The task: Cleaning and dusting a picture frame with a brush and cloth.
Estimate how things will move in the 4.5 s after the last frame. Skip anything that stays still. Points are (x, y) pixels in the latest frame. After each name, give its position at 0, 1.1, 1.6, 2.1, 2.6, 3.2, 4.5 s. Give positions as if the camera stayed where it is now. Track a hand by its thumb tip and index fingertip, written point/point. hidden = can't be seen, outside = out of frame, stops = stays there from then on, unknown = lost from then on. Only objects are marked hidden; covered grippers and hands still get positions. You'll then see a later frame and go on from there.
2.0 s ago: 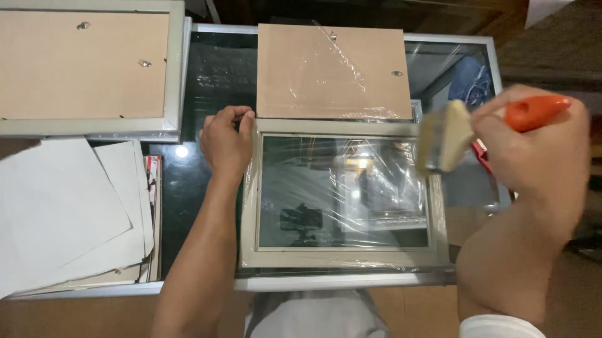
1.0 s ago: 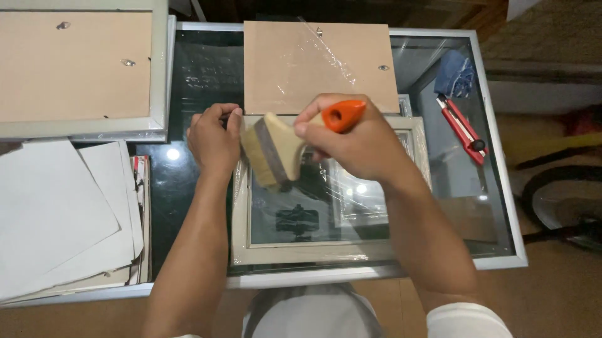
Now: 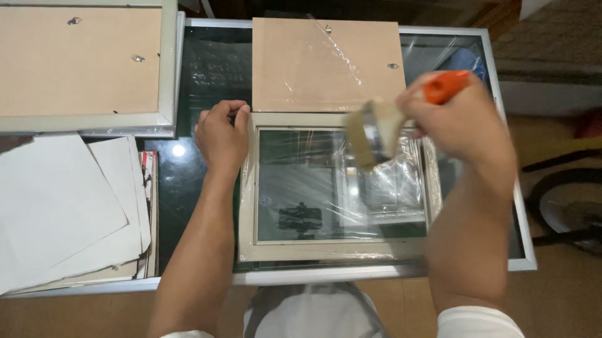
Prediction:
wide paintbrush with orange-tipped wooden handle: (399, 116) (344, 122) (454, 119) (405, 131) (325, 155) (315, 192) (408, 131)
right hand: (404, 104)/(405, 110) (356, 115)/(350, 113) (468, 102)/(469, 116) (413, 113)/(411, 129) (329, 148)/(327, 151) (325, 189)/(317, 188) (426, 132)/(420, 131)

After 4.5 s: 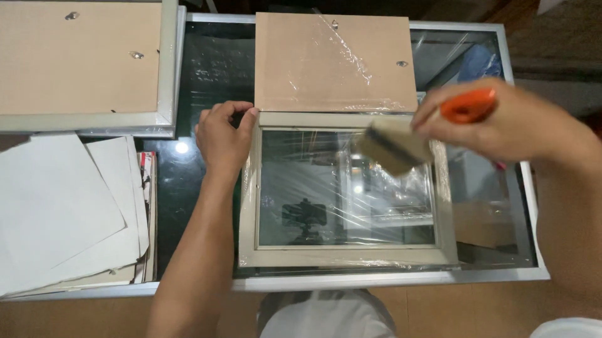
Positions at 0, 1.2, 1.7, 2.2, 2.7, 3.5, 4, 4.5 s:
wide paintbrush with orange-tipped wooden handle: (414, 131) (346, 143) (283, 93) (291, 152) (298, 300) (501, 114) (295, 153) (378, 150)
left hand: (252, 112)/(249, 111) (251, 112)/(247, 112) (241, 113)/(241, 105) (237, 110)/(237, 106) (238, 110)/(238, 106) (250, 113)/(249, 115) (241, 109)/(240, 101) (254, 111)/(251, 113)
right hand: (433, 132)/(427, 132) (359, 162)/(356, 159) (292, 114)/(295, 104) (290, 148)/(288, 149) (323, 318)/(328, 311) (519, 94)/(514, 100) (300, 144)/(297, 155) (369, 142)/(378, 159)

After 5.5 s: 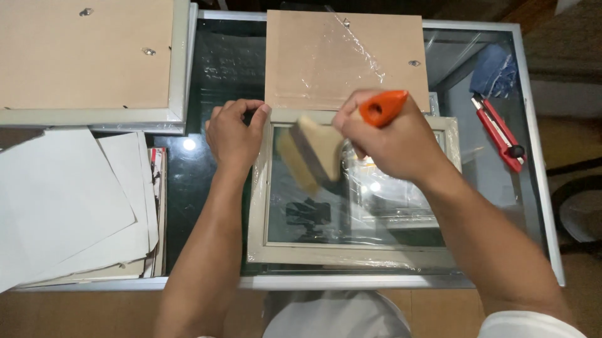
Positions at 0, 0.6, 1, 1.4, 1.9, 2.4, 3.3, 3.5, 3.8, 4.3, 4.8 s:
wide paintbrush with orange-tipped wooden handle: (333, 138) (423, 138) (404, 160) (451, 254) (426, 124) (417, 95) (361, 267) (343, 201) (327, 134) (295, 69) (282, 132)
left hand: (264, 108)/(261, 110) (264, 110)/(262, 112) (263, 109)/(259, 113) (262, 109)/(260, 112) (262, 108)/(260, 113) (262, 110)/(259, 114) (260, 110)/(258, 113) (260, 110)/(258, 114) (261, 110)/(259, 115) (258, 108)/(255, 106) (249, 105)/(241, 97)
right hand: (342, 126)/(337, 131) (417, 133)/(425, 140) (415, 146)/(409, 152) (486, 288)/(452, 275) (451, 144)/(444, 135) (431, 107)/(427, 97) (411, 299)/(397, 296) (369, 217)/(360, 221) (354, 158)/(336, 143) (318, 87)/(314, 79) (310, 151)/(294, 145)

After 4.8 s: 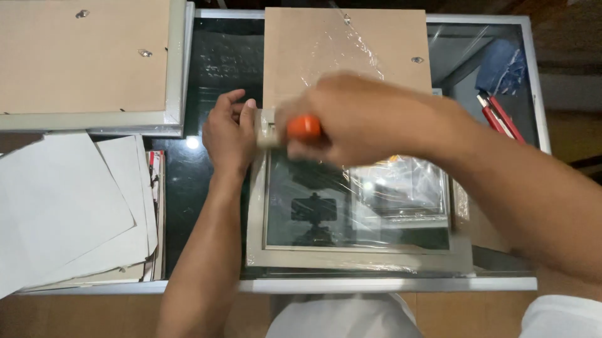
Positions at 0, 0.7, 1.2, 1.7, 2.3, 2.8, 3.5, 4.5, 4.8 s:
wide paintbrush with orange-tipped wooden handle: (280, 133) (314, 80) (336, 208) (382, 314) (452, 124) (432, 144) (465, 207) (498, 113) (418, 168)
left hand: (249, 105)/(241, 97) (255, 109)/(242, 97) (256, 109)/(253, 104) (261, 109)/(258, 114) (260, 111)/(256, 115) (261, 108)/(253, 104) (268, 107)/(265, 104) (257, 114)/(261, 100) (257, 114)/(261, 102)
right hand: (309, 152)/(292, 146) (337, 106)/(328, 97) (363, 218)/(358, 221) (426, 324)/(405, 327) (493, 114)/(479, 110) (471, 119)/(455, 126) (483, 184)/(467, 184) (558, 108)/(539, 104) (446, 155)/(438, 148)

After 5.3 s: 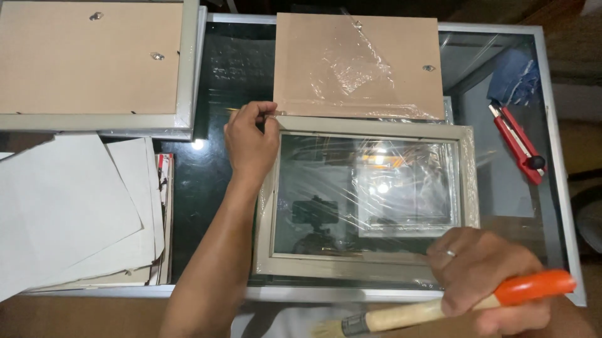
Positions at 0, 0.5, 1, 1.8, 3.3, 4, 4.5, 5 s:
wide paintbrush with orange-tipped wooden handle: (428, 311) (389, 293) (352, 270) (402, 185) (453, 232) (441, 189) (497, 149) (456, 227)
left hand: (269, 121)/(274, 109) (270, 121)/(273, 105) (255, 116)/(263, 97) (269, 114)/(271, 102) (274, 114)/(272, 105) stops
right hand: (476, 322)/(450, 318) (435, 313)/(414, 300) (400, 314)/(377, 300) (452, 220)/(434, 195) (523, 243)/(489, 238) (460, 236)/(453, 208) (493, 182)/(507, 165) (526, 258)/(497, 243)

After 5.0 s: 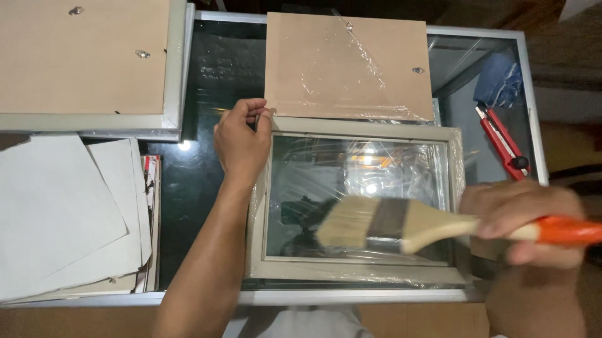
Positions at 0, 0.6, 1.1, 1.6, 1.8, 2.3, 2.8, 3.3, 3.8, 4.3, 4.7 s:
wide paintbrush with orange-tipped wooden handle: (447, 226) (534, 214) (334, 217) (508, 136) (346, 188) (534, 143) (503, 245) (452, 243) (401, 241) (383, 231) (397, 150)
right hand: (514, 255)/(486, 242) (563, 219)/(559, 223) (360, 249)/(348, 220) (553, 163)/(551, 140) (372, 219)/(369, 192) (581, 158)/(575, 154) (511, 226)/(508, 220) (487, 234)/(467, 221) (439, 221)/(418, 208) (426, 215)/(402, 203) (403, 195)/(407, 169)

